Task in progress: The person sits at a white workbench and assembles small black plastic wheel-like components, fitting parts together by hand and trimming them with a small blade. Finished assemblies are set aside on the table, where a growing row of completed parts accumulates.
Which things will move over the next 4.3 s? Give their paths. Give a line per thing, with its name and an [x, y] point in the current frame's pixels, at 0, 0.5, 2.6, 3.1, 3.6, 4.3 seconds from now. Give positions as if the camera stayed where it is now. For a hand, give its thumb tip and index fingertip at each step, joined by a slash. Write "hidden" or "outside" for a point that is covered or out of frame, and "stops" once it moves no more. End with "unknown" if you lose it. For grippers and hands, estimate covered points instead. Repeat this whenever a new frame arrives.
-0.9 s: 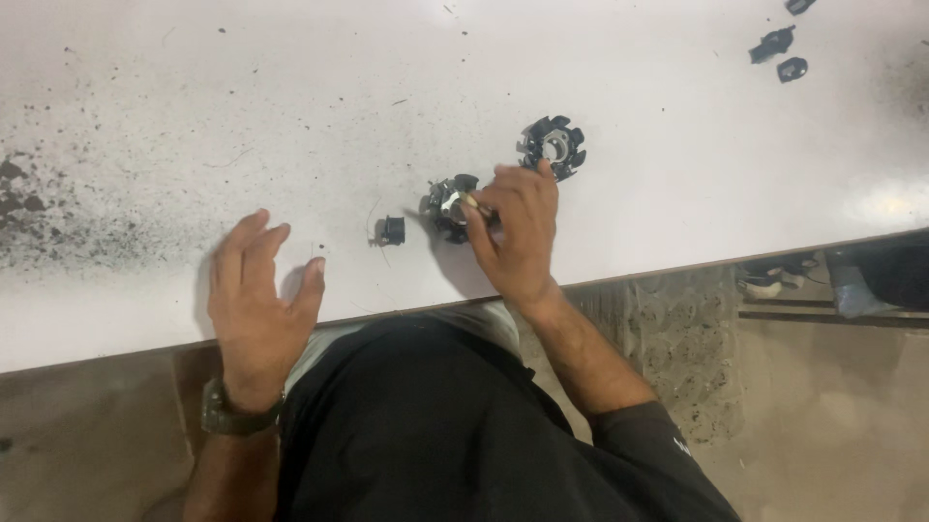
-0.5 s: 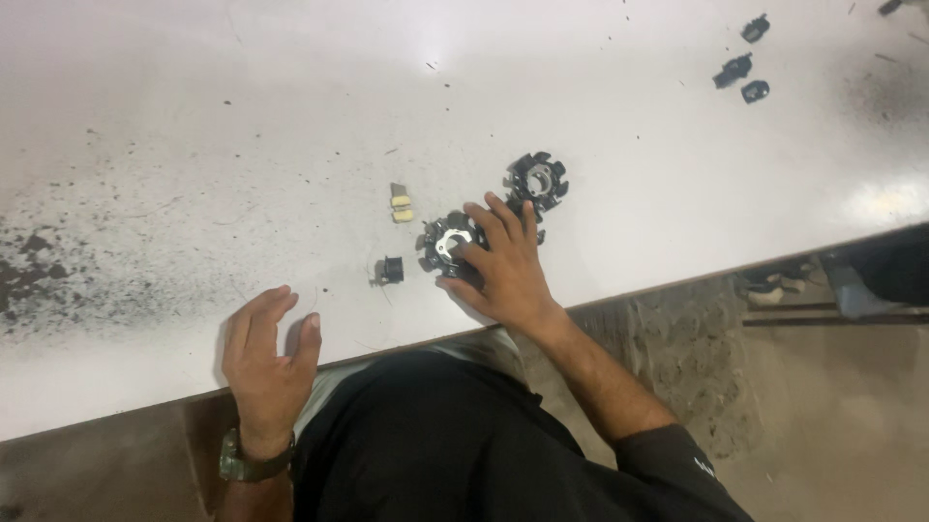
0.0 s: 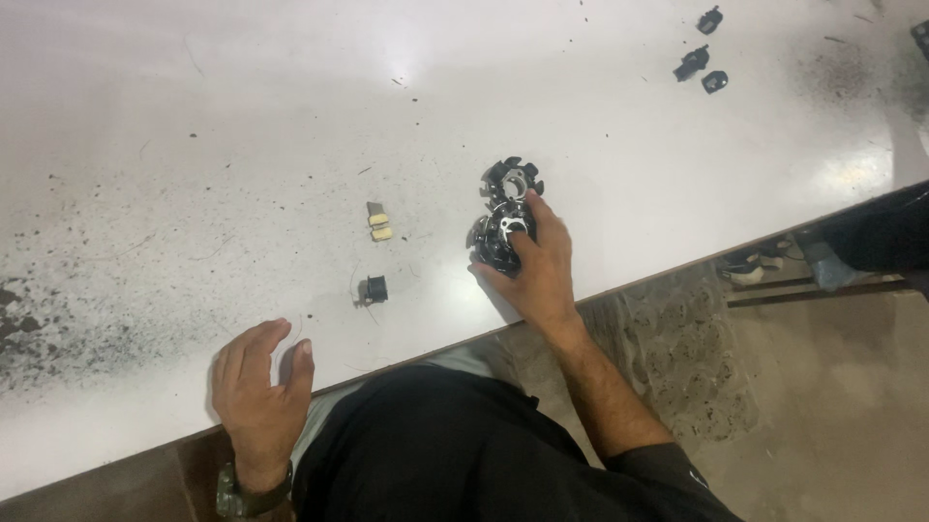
black wheel-like stator with bright metal hub: [505, 233] [521, 165] hidden hidden hidden hidden
bunch of small black plastic pieces: [701, 58] [701, 58] [656, 35] [692, 159] hidden hidden
right hand: [475, 271]/[505, 244] [488, 196]/[520, 174] [617, 48]/[633, 44] [650, 173]/[670, 170] [491, 258]/[499, 234] [366, 230]/[385, 211]

